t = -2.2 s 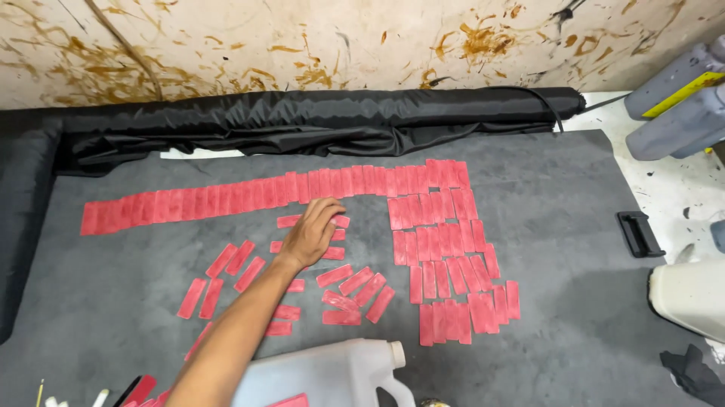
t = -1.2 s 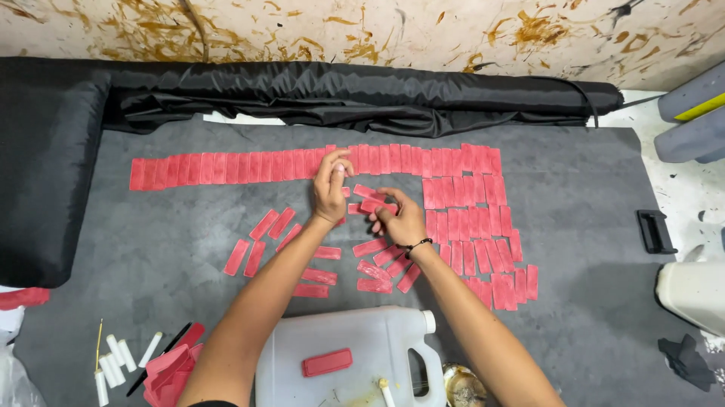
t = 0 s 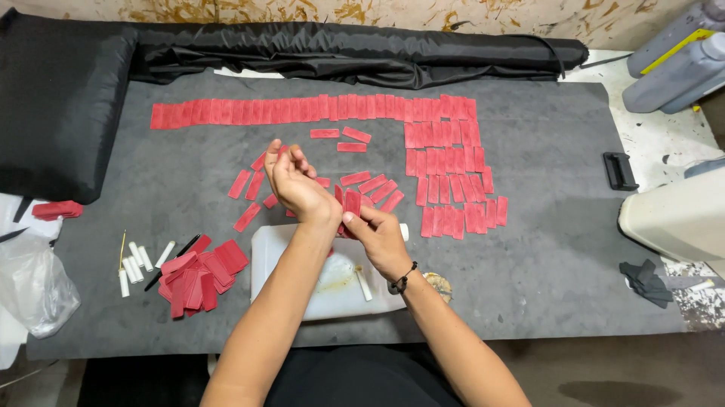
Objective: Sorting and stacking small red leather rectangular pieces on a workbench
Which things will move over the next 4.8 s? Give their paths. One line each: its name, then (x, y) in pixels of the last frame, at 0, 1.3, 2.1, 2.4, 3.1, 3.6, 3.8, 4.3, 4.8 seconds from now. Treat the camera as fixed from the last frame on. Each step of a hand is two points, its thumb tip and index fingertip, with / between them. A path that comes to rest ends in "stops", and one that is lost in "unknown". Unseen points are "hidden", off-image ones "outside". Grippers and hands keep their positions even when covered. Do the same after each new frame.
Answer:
red leather piece: (351, 205) (407, 181) (394, 127) (386, 116) stops
red leather piece: (373, 183) (373, 183) (373, 183) (370, 181) (386, 166) (385, 141) (378, 158) (385, 138) (378, 119)
red leather piece: (383, 191) (383, 191) (383, 191) (383, 191) (385, 182) (374, 156) (369, 167) stops
red leather piece: hidden (313, 207) (303, 167) (304, 163) (312, 168) (314, 170) (313, 169) (318, 162) (320, 162)
red leather piece: hidden (289, 201) (283, 164) (284, 161) (295, 165) (298, 168) (298, 167) (302, 157) (304, 158)
left hand: (285, 158)/(277, 144) (302, 192)/(310, 183) (301, 161)/(304, 157) (302, 156)/(305, 151) (313, 162)/(314, 155) (314, 165)/(316, 157) (313, 163)/(316, 155) (319, 158)/(320, 149) (319, 158)/(322, 150)
right hand: (348, 216)/(342, 214) (412, 189)/(419, 181) (404, 130)/(399, 119) (380, 175)/(376, 166) (392, 172)/(390, 172) (397, 147)/(392, 144) (389, 164)/(384, 160) (391, 146)/(392, 141) (377, 135)/(374, 127)

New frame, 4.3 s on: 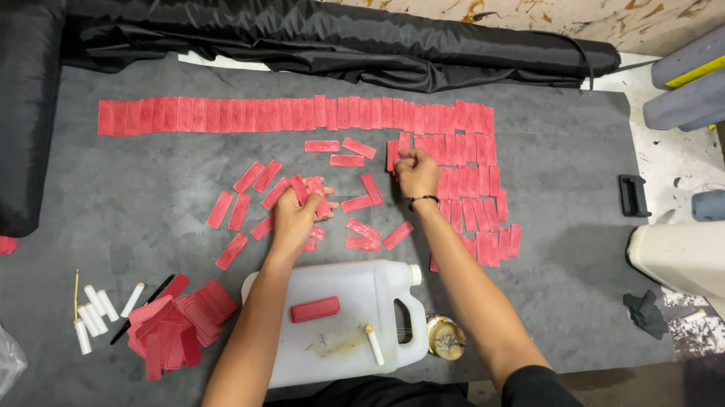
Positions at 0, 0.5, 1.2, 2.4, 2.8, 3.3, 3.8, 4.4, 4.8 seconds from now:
red leather piece: (322, 146) (322, 146) (322, 146) (322, 146) (322, 146) (317, 149) (365, 143) (366, 151) (366, 151)
red leather piece: (359, 148) (359, 148) (365, 143) hidden hidden (390, 149) stops
red leather piece: (347, 161) (347, 161) (347, 161) (345, 160) (378, 140) (379, 149) stops
red leather piece: (392, 156) (387, 138) hidden hidden hidden (400, 150) stops
red leather piece: (372, 189) (372, 189) (372, 189) (372, 189) (372, 189) hidden hidden (379, 184) (390, 189)
right hand: (398, 165)/(399, 158) (384, 153)/(380, 143) (375, 158)/(375, 150) (350, 165)/(350, 158) (373, 149)/(380, 149) (324, 158)/(320, 152) (364, 150)/(371, 150) (379, 197)/(384, 190) (399, 194)/(398, 180)

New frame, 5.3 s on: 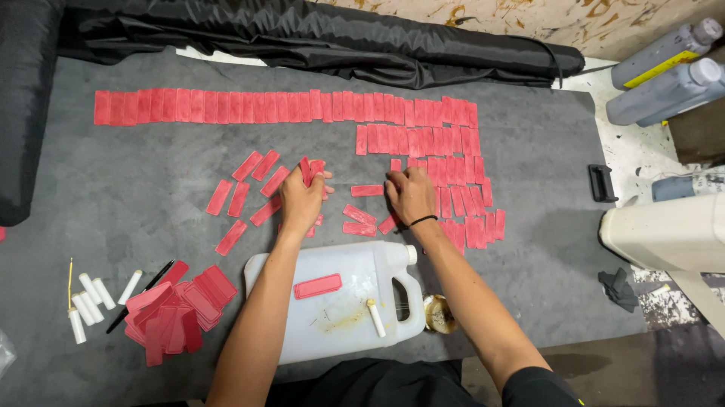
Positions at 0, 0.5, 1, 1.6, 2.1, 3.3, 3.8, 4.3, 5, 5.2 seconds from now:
red leather piece: (367, 190) (368, 193) (384, 170) (393, 174) stops
red leather piece: (359, 214) (359, 214) (359, 214) (353, 214) (376, 177) hidden (383, 175) stops
red leather piece: (359, 228) (359, 228) (359, 228) (359, 231) (362, 184) (370, 175) stops
red leather piece: (387, 224) (387, 224) (387, 224) (387, 224) (387, 224) (387, 224) (396, 217) (417, 208) stops
red leather piece: (318, 171) (317, 172) (315, 174) (316, 172) (315, 172) (314, 170) (322, 172) (318, 173) (358, 208) (378, 207)
red leather piece: (305, 172) (304, 173) (302, 175) (305, 173) (304, 174) (303, 171) (310, 173) (305, 173) (345, 194) (338, 192)
left hand: (318, 177)/(323, 165) (318, 178)/(322, 166) (316, 179)/(320, 168) (318, 177)/(322, 167) (316, 178)/(320, 168) (315, 176)/(319, 166) (323, 178)/(327, 168) (320, 180)/(324, 169) (360, 203)/(364, 184) (352, 203)/(356, 191)
right hand: (394, 181)/(395, 178) (393, 186)/(395, 183) (381, 180)/(385, 177) (354, 220)/(351, 201) (373, 173)/(378, 167) (378, 166)/(385, 166) (404, 228)/(399, 215) (433, 205)/(434, 205) (363, 199)/(364, 192) (382, 198)/(380, 197)

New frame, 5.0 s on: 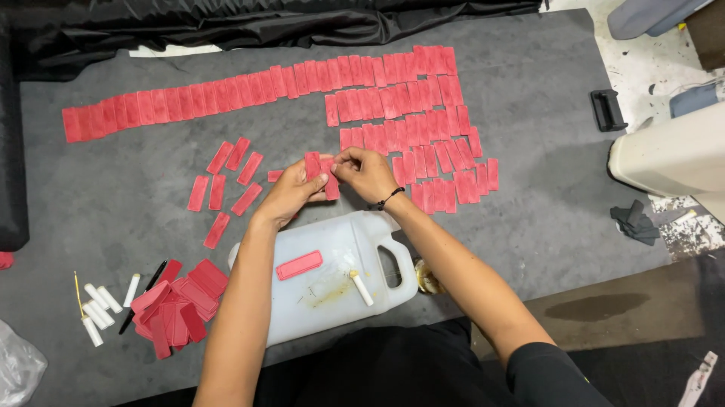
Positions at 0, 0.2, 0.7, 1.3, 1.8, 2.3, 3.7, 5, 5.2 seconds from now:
red leather piece: (330, 181) (355, 177) (384, 178) stops
red leather piece: (314, 168) (308, 168) (320, 179) (353, 179) (362, 178) (369, 179) (373, 178) stops
left hand: (329, 175)/(332, 155) (324, 177)/(328, 163) (328, 177)/(322, 186) (349, 178)/(347, 172) (354, 179)/(353, 178) (362, 180)/(362, 181) (363, 172)/(363, 179) (390, 273)/(388, 312) (399, 283)/(396, 321)
right hand: (335, 171)/(336, 164) (358, 167)/(357, 166) (425, 166)/(426, 163) (523, 227)/(526, 221) (520, 223)/(524, 216) (518, 223)/(522, 217) (390, 191)/(376, 176) (391, 271)/(373, 278) (399, 269)/(385, 290)

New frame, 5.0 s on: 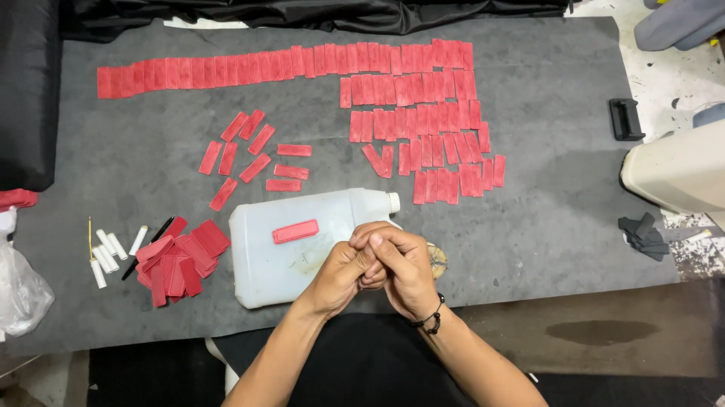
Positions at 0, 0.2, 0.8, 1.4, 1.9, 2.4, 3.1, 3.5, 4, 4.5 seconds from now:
left hand: (372, 236)/(367, 275) (380, 248)/(373, 285) (378, 255)/(368, 290) (379, 254)/(375, 289) (369, 249)/(367, 284) (381, 254)/(377, 288) (360, 248)/(366, 278) (324, 237)/(326, 248) (367, 163)/(354, 156) (373, 171)/(358, 159)
right hand: (373, 234)/(356, 240) (381, 233)/(366, 252) (383, 253)/(381, 264) (395, 248)/(386, 267) (393, 255)/(394, 281) (389, 250)/(385, 261) (392, 247)/(392, 257) (434, 227)/(428, 218) (410, 187)/(410, 172) (385, 178)/(384, 140)

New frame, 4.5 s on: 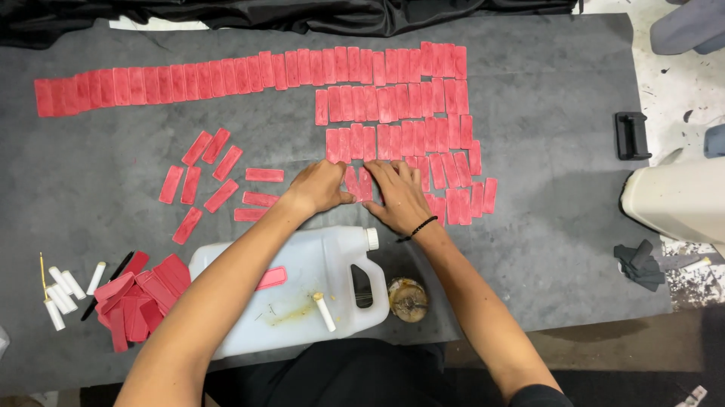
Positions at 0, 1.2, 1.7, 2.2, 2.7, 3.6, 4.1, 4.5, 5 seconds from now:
red leather piece: (264, 174) (264, 174) (246, 172) (258, 147) (279, 109) (279, 112) (271, 92) stops
red leather piece: (259, 199) (259, 199) (241, 198) (249, 159) (256, 116) (214, 109) (214, 109) (228, 103) (265, 104)
red leather piece: (250, 214) (250, 214) (242, 213) (268, 172) (277, 132) stops
left hand: (353, 200)/(337, 184) (252, 183)/(256, 184) (107, 273)/(113, 264) (116, 326)/(130, 317) (155, 312)/(165, 304) (155, 309)/(164, 300) stops
right hand: (367, 205)/(366, 164) (389, 195)/(381, 186) (245, 217)/(233, 207) (266, 186)/(253, 182) (277, 143)/(266, 130) (315, 148)/(312, 141) (313, 138)/(304, 126) (291, 125)/(273, 109) (302, 123)/(287, 108)

